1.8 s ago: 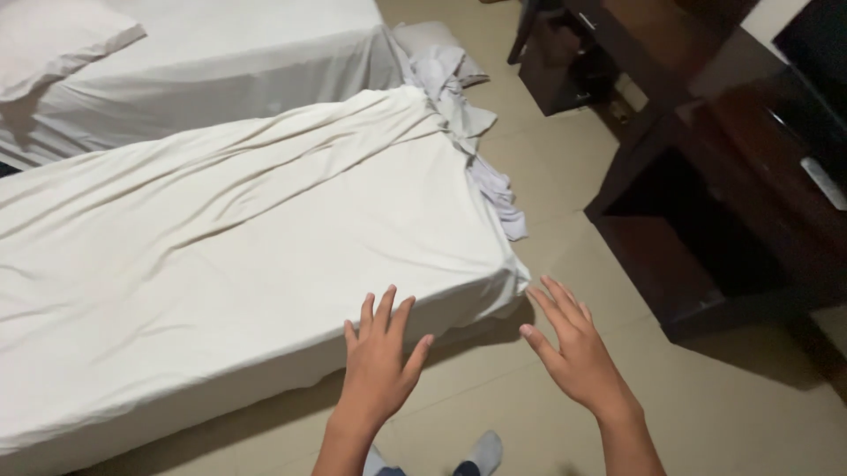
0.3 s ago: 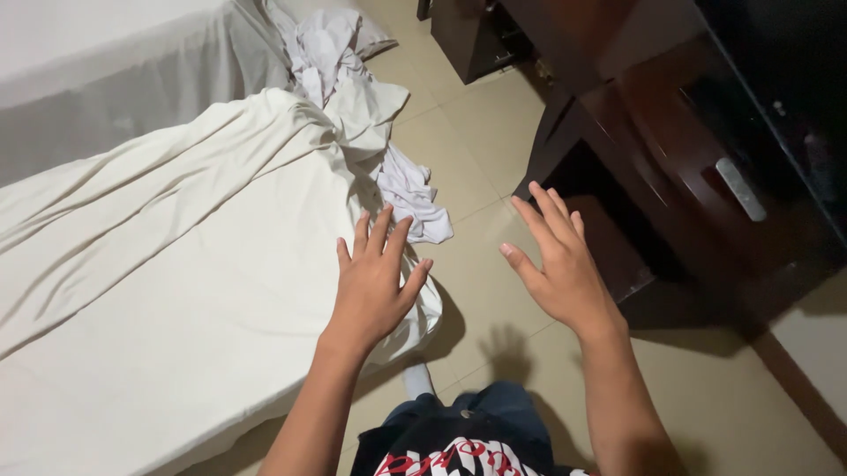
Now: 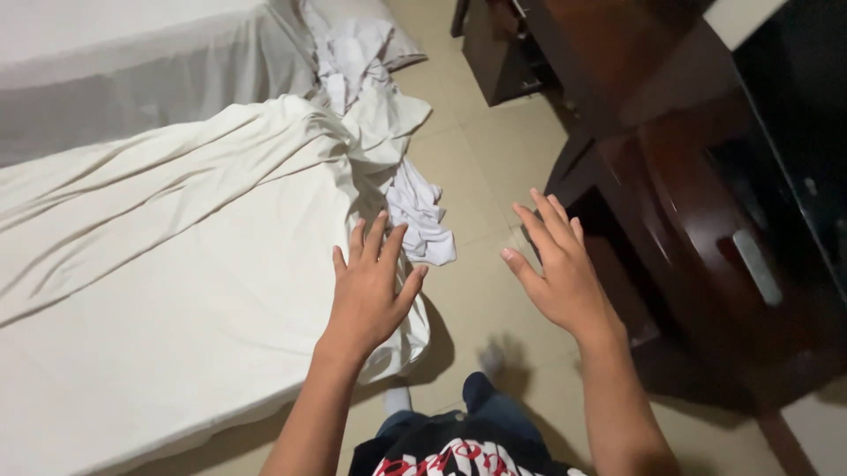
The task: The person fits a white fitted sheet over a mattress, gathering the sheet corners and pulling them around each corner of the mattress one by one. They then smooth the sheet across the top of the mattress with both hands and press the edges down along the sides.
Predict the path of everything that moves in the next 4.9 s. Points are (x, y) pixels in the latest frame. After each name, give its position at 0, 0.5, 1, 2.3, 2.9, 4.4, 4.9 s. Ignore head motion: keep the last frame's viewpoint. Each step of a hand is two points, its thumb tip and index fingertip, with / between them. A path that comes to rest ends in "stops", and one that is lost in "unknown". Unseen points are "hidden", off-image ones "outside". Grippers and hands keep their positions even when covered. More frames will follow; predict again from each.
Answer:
left hand: (422, 270)/(400, 226) (476, 214)/(445, 179) (444, 129)/(409, 101) outside outside outside outside
right hand: (504, 254)/(517, 208) (551, 179)/(551, 136) (506, 90)/(501, 52) outside outside outside outside

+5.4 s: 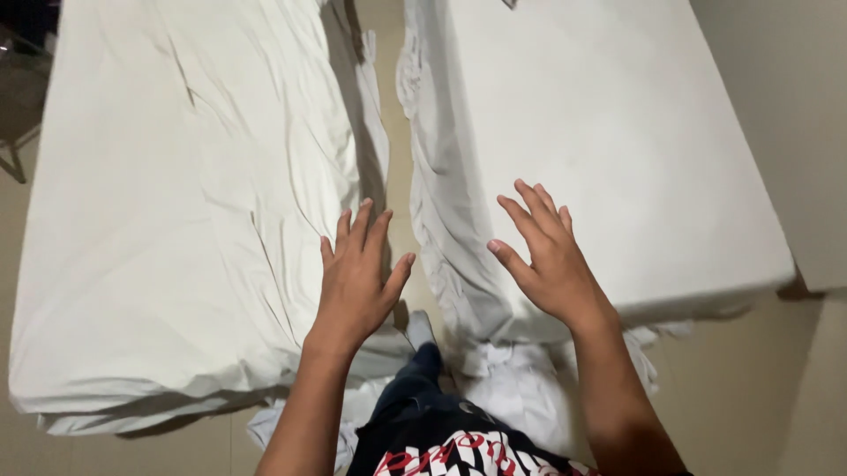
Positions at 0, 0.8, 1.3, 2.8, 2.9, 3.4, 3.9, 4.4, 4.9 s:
left hand: (411, 261)/(385, 216) (340, 146)/(311, 104) (344, 52)/(315, 19) outside outside outside outside outside outside
right hand: (491, 249)/(501, 204) (409, 108)/(411, 66) (409, 11)/outside outside outside outside outside outside outside

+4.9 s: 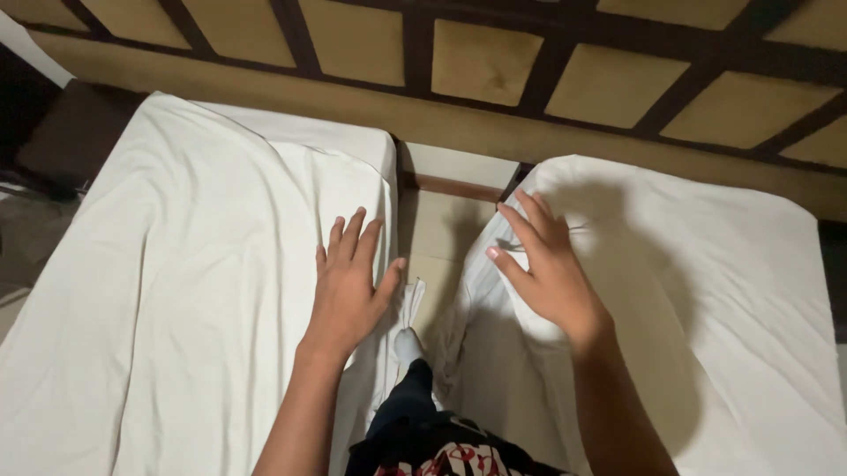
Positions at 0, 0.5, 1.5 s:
left hand: (396, 263)/(374, 220) (354, 182)/(332, 146) (289, 116)/(256, 93)
right hand: (493, 253)/(503, 209) (444, 159)/(449, 117) (348, 69)/(340, 37)

